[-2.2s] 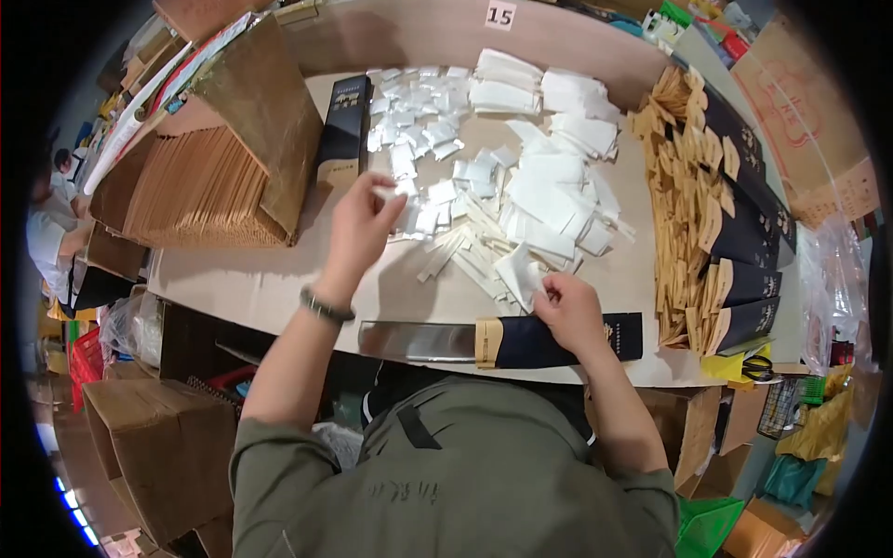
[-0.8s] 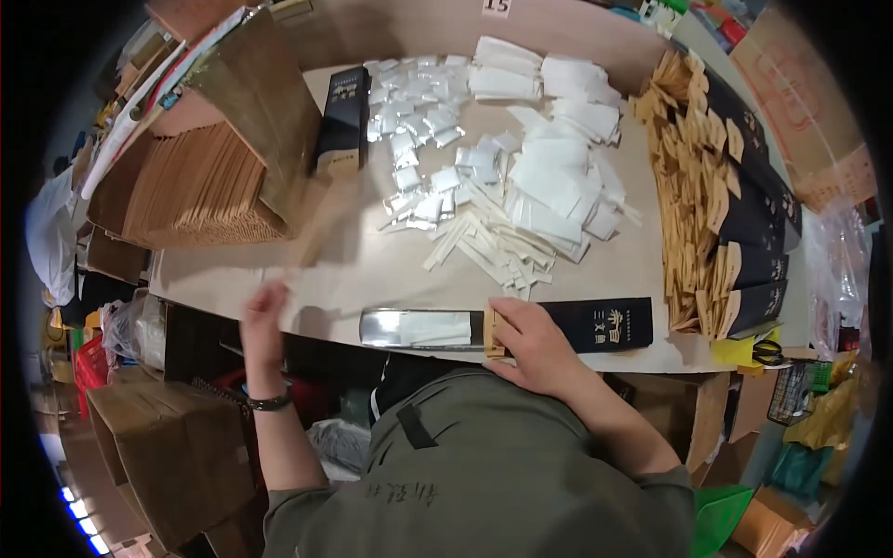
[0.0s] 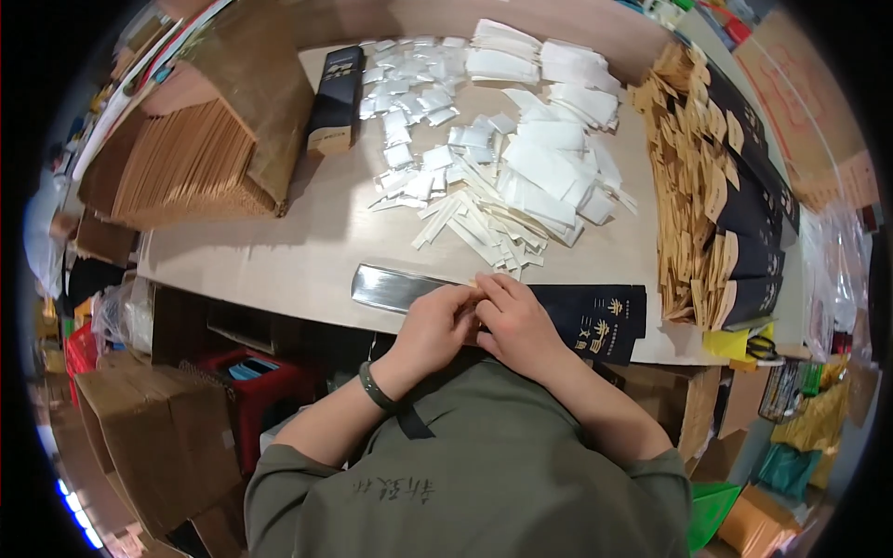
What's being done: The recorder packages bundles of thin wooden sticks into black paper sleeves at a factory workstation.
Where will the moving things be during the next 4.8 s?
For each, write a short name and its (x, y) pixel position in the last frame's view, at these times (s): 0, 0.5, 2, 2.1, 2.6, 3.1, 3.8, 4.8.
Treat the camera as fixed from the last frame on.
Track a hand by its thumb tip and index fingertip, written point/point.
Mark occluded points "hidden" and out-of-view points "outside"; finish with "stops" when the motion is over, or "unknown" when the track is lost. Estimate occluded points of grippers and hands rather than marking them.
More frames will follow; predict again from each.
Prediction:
metal scoop: (405, 292) (388, 233) (418, 314) (418, 314) (418, 314) (418, 314) (418, 314) (438, 312)
black paper sleeve: (572, 325) (782, 217) hidden hidden hidden hidden hidden hidden
black paper sleeve: (600, 296) (600, 296) (600, 296) (600, 296) (600, 296) (600, 296) (600, 296) (592, 341)
pair of wooden chopsticks: hidden hidden hidden hidden hidden (206, 149) (259, 221) hidden
folded white napkin: hidden hidden hidden hidden hidden (546, 197) (415, 305) hidden
left hand: (473, 311)/(475, 294) (376, 297)/(354, 277) (426, 209)/(421, 182) (423, 209)/(420, 191) (407, 303)/(415, 291) (205, 167)/(202, 156) (242, 270)/(252, 270) (433, 329)/(426, 279)
right hand: (479, 337)/(478, 306) (627, 163)/(627, 168) (508, 268)/(518, 260) (509, 263)/(522, 262) (542, 287)/(541, 281) (550, 222)/(560, 224) (440, 320)/(448, 312) (481, 349)/(475, 319)

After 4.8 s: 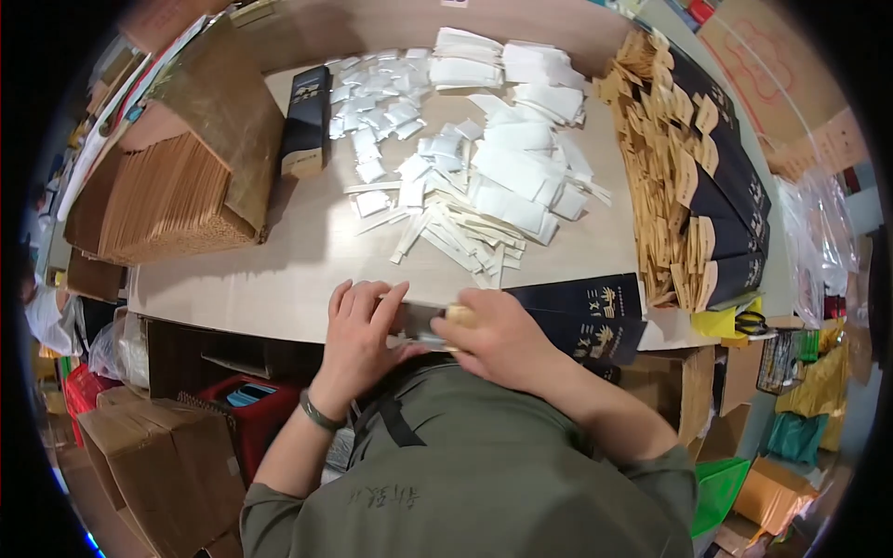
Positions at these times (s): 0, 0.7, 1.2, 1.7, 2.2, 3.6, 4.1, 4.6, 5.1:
metal scoop: (420, 321) (466, 284) (417, 331) (383, 318) (383, 318) (383, 318) (383, 318) (383, 318) (396, 332)
black paper sleeve: (579, 294) (578, 302) (539, 304) (554, 303) (554, 303) (554, 303) (543, 308) (548, 317) (567, 321)
pair of wooden chopsticks: hidden hidden hidden hidden hidden (170, 181) (373, 312) (414, 296) hidden
folded white napkin: hidden hidden hidden hidden hidden (384, 288) (394, 323) hidden hidden
small white sachet: hidden hidden (350, 176) (350, 176) (335, 195) hidden hidden hidden hidden
left hand: (418, 338)/(405, 289) (445, 351)/(434, 315) (401, 361)/(402, 304) (369, 229)/(373, 208) (345, 256)/(351, 241) (172, 199)/(173, 197) (310, 323)/(311, 325) (392, 299)/(392, 289) (400, 341)/(375, 309)
right hand: (468, 352)/(458, 323) (493, 328)/(507, 313) (450, 323)/(465, 323) (397, 241)/(395, 233) (406, 242)/(402, 231) (422, 295)/(428, 292) (432, 342)/(439, 317) (459, 338)/(459, 307) (439, 338)/(440, 334)

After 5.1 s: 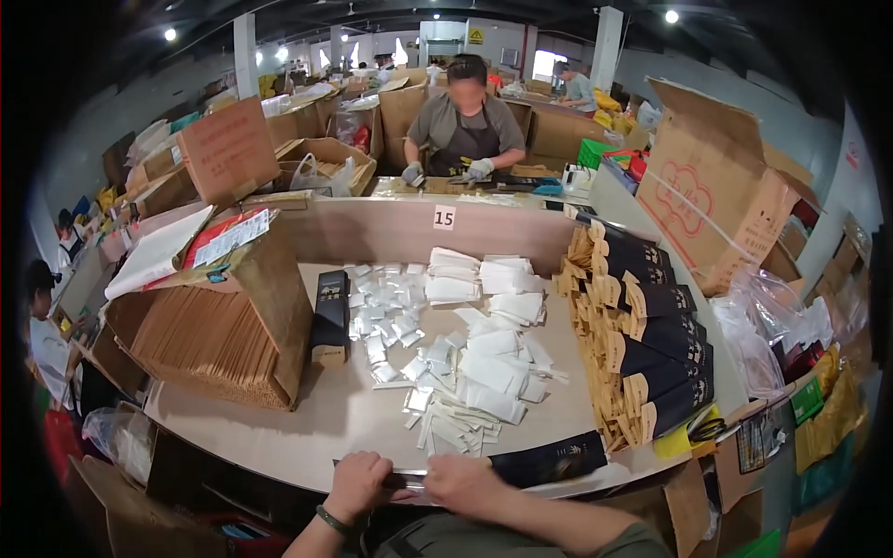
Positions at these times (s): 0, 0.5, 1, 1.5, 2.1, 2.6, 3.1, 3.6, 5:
metal scoop: (405, 481) (467, 451) (435, 464) (376, 467) (376, 467) (376, 467) (376, 467) (376, 467) (441, 446)
black paper sleeve: (550, 445) (543, 449) (537, 451) (504, 454) (504, 454) (504, 454) (498, 453) (499, 468) hidden
pair of wooden chopsticks: hidden hidden hidden hidden hidden (240, 334) (224, 349) (416, 473) hidden
folded white napkin: hidden hidden hidden hidden (501, 394) (392, 467) (402, 474) hidden hidden
left hand: (405, 492)/(386, 467) (463, 501)/(473, 473) (410, 504)/(401, 465) (415, 405)/(397, 399) (390, 477)/(388, 471) (251, 351)/(246, 350) (235, 403)/(240, 405) (383, 475)/(381, 469) (445, 492)/(445, 478)
right hand: (438, 486)/(438, 484) (494, 484)/(501, 464) (474, 467)/(485, 470) (446, 419)/(456, 416) (510, 405)/(516, 402) (425, 469)/(425, 463) (430, 484)/(431, 466) (446, 497)/(448, 472) unknown

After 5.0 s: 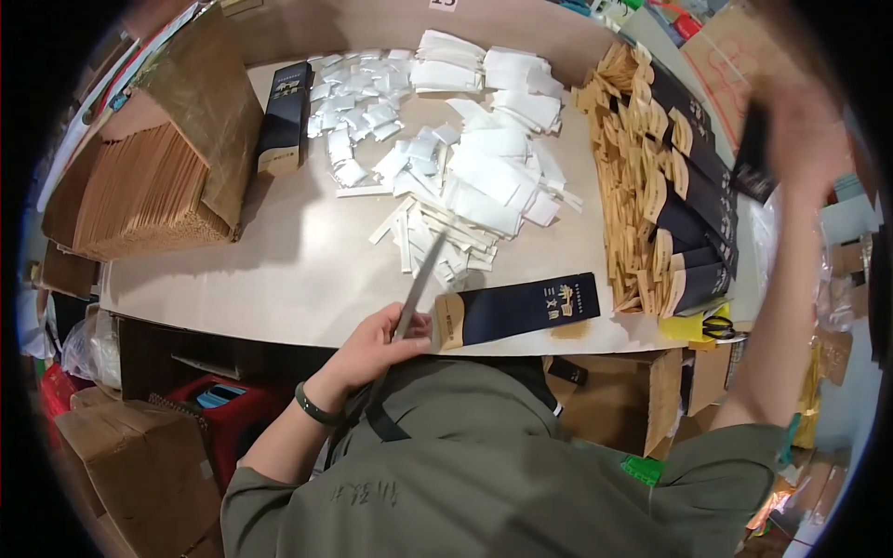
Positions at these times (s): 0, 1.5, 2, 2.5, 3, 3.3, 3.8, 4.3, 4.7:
metal scoop: (420, 286) (359, 315) stops
pair of wooden chopsticks: hidden hidden hidden hidden (177, 165) (120, 188) (274, 223) (278, 221) (273, 205)
folded white napkin: hidden hidden (489, 209) (363, 307) (382, 315) stops
left hand: (422, 348)/(422, 326) (385, 169)/(372, 166) (364, 325)/(358, 311) (169, 182)/(167, 174) (183, 185)/(183, 181) (145, 245)/(149, 235) (264, 294)/(259, 277) (262, 290)/(260, 275) (262, 273)/(265, 266)

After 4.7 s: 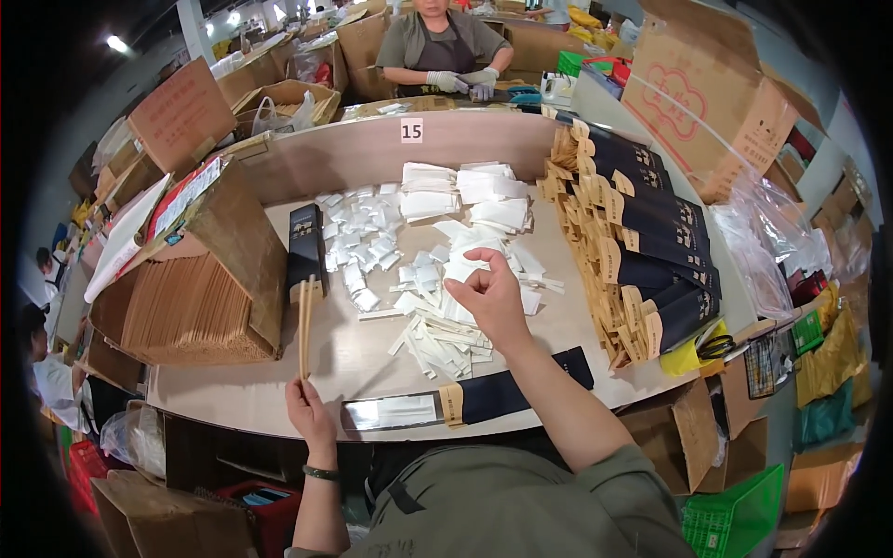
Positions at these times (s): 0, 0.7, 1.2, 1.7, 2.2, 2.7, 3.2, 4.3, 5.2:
metal scoop: (391, 412) (391, 412) (391, 412) (391, 412) (391, 412) (391, 412) (391, 412) (377, 345) (423, 394)
pair of wooden chopsticks: (306, 329) (298, 359) (296, 360) (299, 362) (299, 326) (308, 295) (393, 411) hidden hidden
left hand: (303, 385)/(305, 379) (320, 393)/(318, 394) (331, 388)/(333, 389) (333, 393)/(336, 393) (327, 369)/(294, 341) (332, 350)/(284, 310) (331, 417)/(330, 421) (377, 395)/(365, 385) (408, 446)/(391, 404)
right hand: (447, 284)/(463, 263) (432, 287)/(447, 272) (436, 289)/(448, 277) (437, 293)/(450, 281) (452, 300)/(480, 245) (466, 309)/(506, 239) (467, 424)/(473, 408) (541, 223)/(545, 236) (463, 401)/(473, 399)

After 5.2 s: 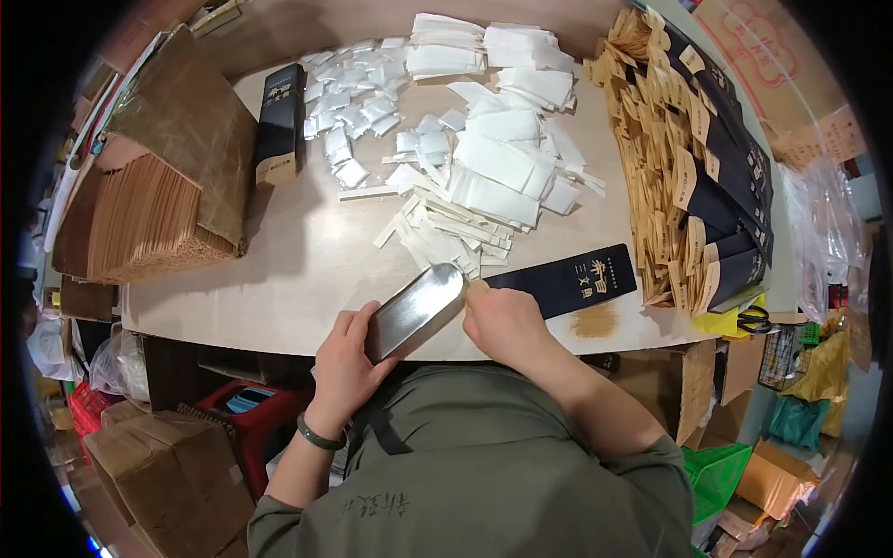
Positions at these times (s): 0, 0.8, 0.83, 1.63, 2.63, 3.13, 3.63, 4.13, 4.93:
metal scoop: (416, 311) (345, 327) (345, 327) (345, 327) (345, 327) (345, 327) (389, 273) (469, 295) (384, 320)
black paper sleeve: (555, 286) (526, 309) (526, 309) (526, 309) (535, 309) (531, 335) (677, 206) (548, 234) (548, 234)
black paper sleeve: hidden hidden hidden hidden hidden (566, 305) (566, 305) (518, 312) (541, 308)
pair of wooden chopsticks: hidden hidden hidden hidden (362, 323) (414, 296) hidden hidden hidden
small white sachet: (350, 173) (358, 171) (360, 174) (386, 311) hidden hidden hidden hidden hidden
left hand: (394, 360)/(376, 308) (367, 186)/(360, 170) (367, 187)/(359, 170) (271, 244)/(257, 231) (289, 327)/(292, 321) (402, 310)/(401, 294) (370, 315)/(347, 290) (458, 367)/(464, 318) (365, 363)/(340, 324)
right hand: (465, 310)/(477, 308) (474, 246)/(479, 243) (475, 247)/(480, 244) (440, 270)/(452, 266) (458, 345)/(466, 320) (445, 344)/(450, 315) (538, 215)/(547, 215) (518, 310)/(524, 280) (442, 314)/(458, 310)

